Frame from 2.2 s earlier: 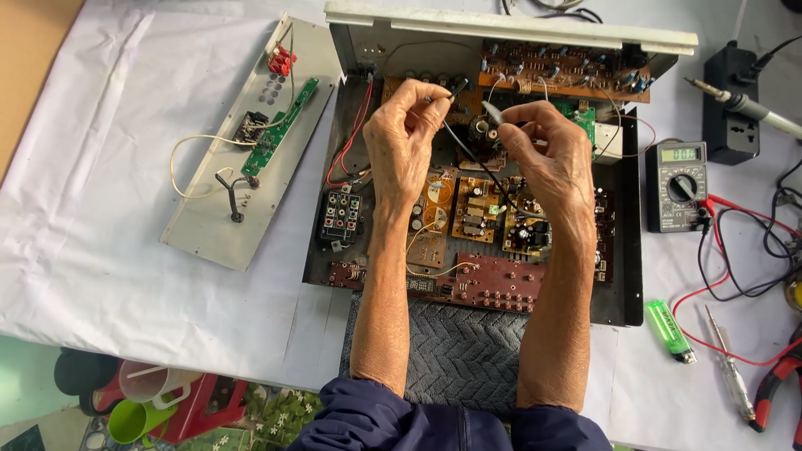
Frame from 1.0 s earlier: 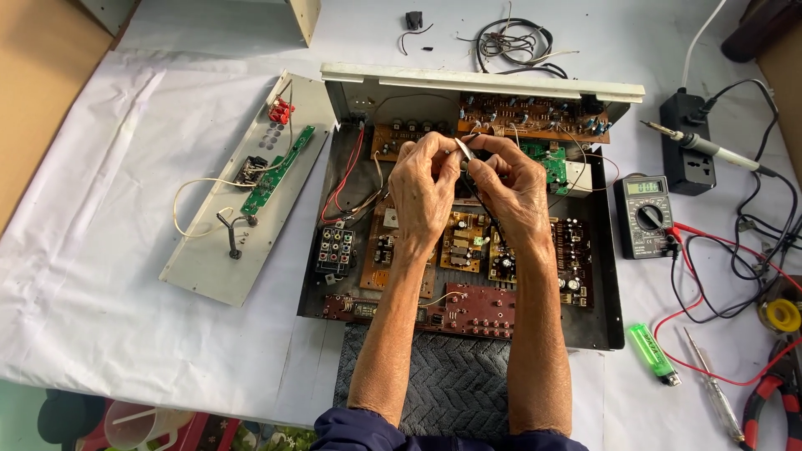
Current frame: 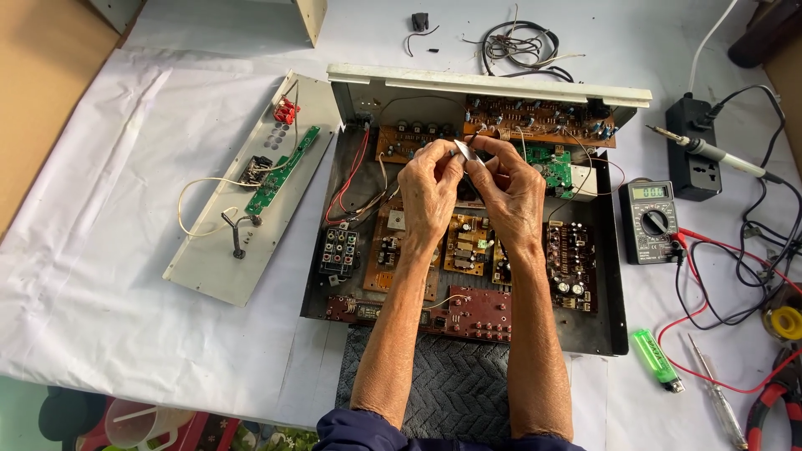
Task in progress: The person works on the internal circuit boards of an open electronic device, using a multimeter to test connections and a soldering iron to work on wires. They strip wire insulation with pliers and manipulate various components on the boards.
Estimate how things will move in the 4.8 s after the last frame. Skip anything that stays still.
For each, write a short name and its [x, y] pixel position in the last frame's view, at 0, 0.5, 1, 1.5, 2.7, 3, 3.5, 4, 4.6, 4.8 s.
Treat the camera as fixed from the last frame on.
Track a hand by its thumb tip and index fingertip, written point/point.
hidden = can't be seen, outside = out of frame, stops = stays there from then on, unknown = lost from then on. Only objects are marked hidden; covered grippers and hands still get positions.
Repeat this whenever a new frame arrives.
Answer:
small metal blade: [464, 150] [464, 146] [467, 145] [471, 145] [482, 145] [482, 144] [477, 147] stops
thin black cable: [472, 188] [471, 188] [471, 190] [476, 192] [489, 204] [490, 199] [489, 202] [488, 205] [496, 205] [496, 205]
left hand: [462, 155]/[465, 156] [461, 151]/[465, 157] [462, 151]/[467, 156] [463, 152]/[470, 156] [471, 159]/[478, 164] [472, 152]/[480, 156] [474, 157]/[480, 156] [473, 161]/[481, 160] [472, 153]/[474, 146] [473, 153]/[475, 147]
right hand: [470, 163]/[474, 142] [469, 159]/[472, 143] [471, 158]/[474, 145] [475, 158]/[480, 146] [483, 152]/[483, 146] [481, 158]/[484, 145] [480, 160]/[486, 140] stops

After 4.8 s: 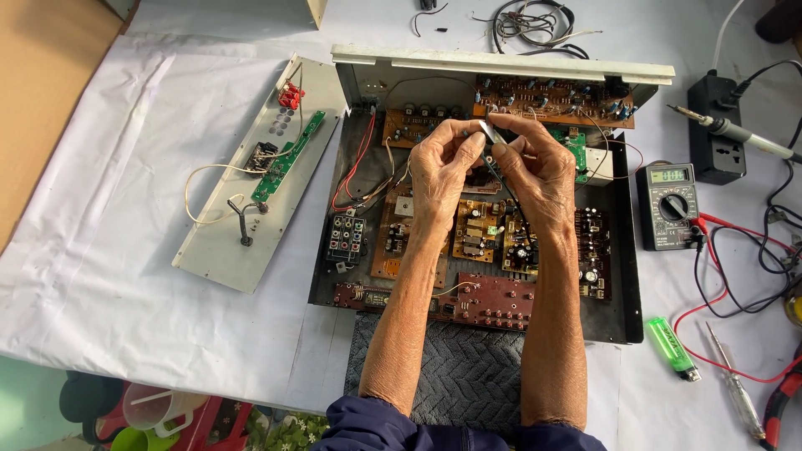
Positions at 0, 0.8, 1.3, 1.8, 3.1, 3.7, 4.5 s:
thin black cable: [508, 188] [494, 186] [491, 184] [492, 182] [500, 183] [506, 187] [500, 190]
left hand: [484, 134]/[486, 128] [475, 132]/[482, 117] [477, 137]/[484, 122] [476, 140]/[485, 124] [487, 147]/[496, 129] [492, 153]/[503, 135] [486, 152]/[499, 135]

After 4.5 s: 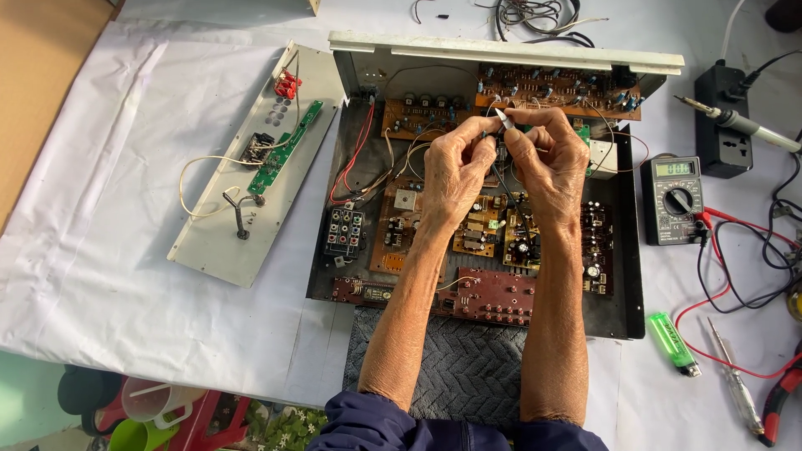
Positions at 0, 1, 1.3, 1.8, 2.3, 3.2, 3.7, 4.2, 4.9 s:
small metal blade: [505, 120] [557, 109] [598, 112] outside hidden hidden [615, 138] [529, 145] [522, 150]
thin black cable: [504, 184] [526, 187] [523, 191] [517, 204] [509, 211] [531, 211] [524, 207] [517, 197] [513, 198]
left hand: [490, 144]/[504, 127] [516, 143]/[520, 135] [523, 152]/[525, 155] [516, 152]/[504, 168] [498, 153]/[486, 164] [543, 162]/[534, 170] [521, 156]/[520, 161] [508, 146]/[509, 145] [504, 148]/[506, 143]
right hand: [507, 130]/[511, 115] [561, 114]/[554, 99] [608, 129]/[591, 114] outside outside outside [622, 159]/[605, 134] [540, 154]/[528, 133] [530, 159]/[523, 133]

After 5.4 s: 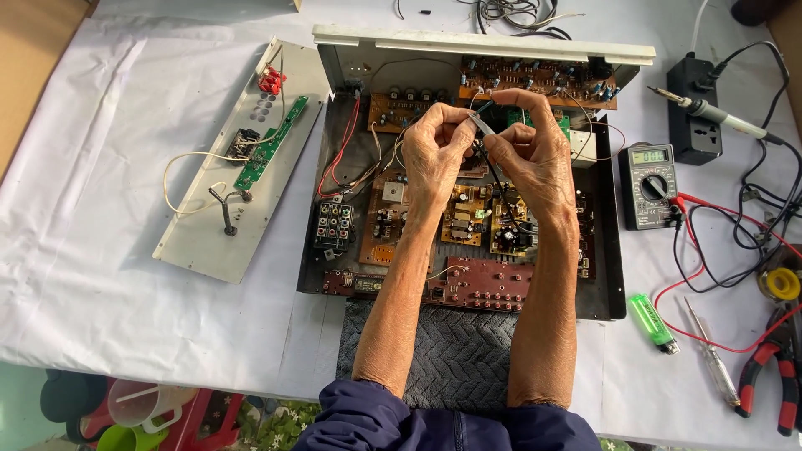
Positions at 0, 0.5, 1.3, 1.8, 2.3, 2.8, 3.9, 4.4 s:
small metal blade: [482, 127] [476, 122] [477, 121] [469, 114] [467, 111] [467, 110] [477, 109] [473, 116]
thin black cable: [495, 179] [493, 177] [491, 174] [487, 173] [479, 164] [477, 162] [485, 169] [493, 172]
right hand: [485, 136]/[500, 96] [480, 132]/[488, 100] [481, 130]/[484, 96] [474, 124]/[474, 99] [471, 121]/[470, 99] [469, 120]/[467, 100] [484, 119]/[477, 103] [473, 127]/[477, 97]

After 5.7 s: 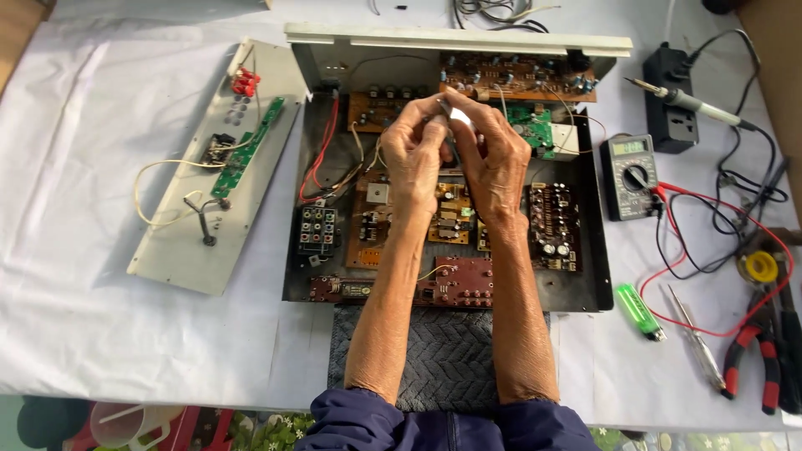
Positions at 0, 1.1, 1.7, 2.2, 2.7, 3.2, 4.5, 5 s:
small metal blade: [457, 115] [463, 104] [468, 103] [475, 103] [475, 112] [470, 106] [507, 97] [593, 250]
thin black cable: [455, 153] [468, 154] [471, 159] [475, 163] [479, 169] [474, 165] [494, 179] [506, 196]
left hand: [444, 117]/[449, 96] [451, 123]/[457, 101] [455, 126]/[462, 98] [460, 125]/[467, 99] [460, 125]/[467, 102] [458, 128]/[466, 91] [482, 141]/[497, 110] [494, 150]/[521, 128]
right hand: [453, 120]/[448, 97] [467, 116]/[462, 99] [474, 111]/[469, 92] [479, 111]/[475, 90] [477, 124]/[477, 91] [472, 116]/[471, 93] [510, 102]/[516, 81] [551, 103]/[555, 81]

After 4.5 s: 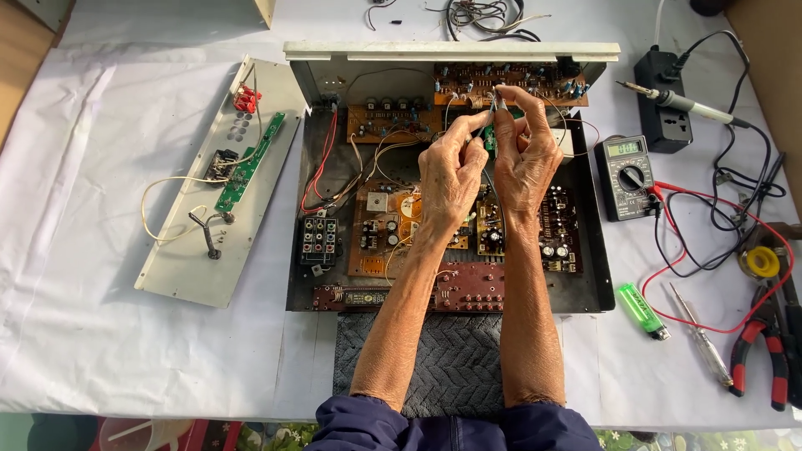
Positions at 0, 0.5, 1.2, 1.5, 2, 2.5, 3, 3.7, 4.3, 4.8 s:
small metal blade: [499, 103] [591, 249] [688, 403] outside hidden hidden hidden [553, 178] [543, 184] [545, 183]
thin black cable: [490, 183] [502, 199] [503, 189] [503, 183] [509, 206] [517, 203] [508, 196] [515, 207] stops
left hand: [476, 146]/[490, 116] [489, 155]/[514, 132] [495, 146]/[500, 146] [500, 148]/[506, 151] [508, 147]/[494, 171] [512, 155]/[519, 155] [504, 150]/[510, 153] [518, 169]/[524, 167] [525, 174]/[528, 178] [522, 168]/[526, 170]
right hand: [502, 108]/[506, 88] [542, 107]/[544, 86] [645, 231]/[620, 207] outside/[707, 445] [619, 443]/outside [593, 419]/[601, 430] outside [564, 190]/[535, 162] [553, 200]/[537, 162] [555, 195]/[539, 157]

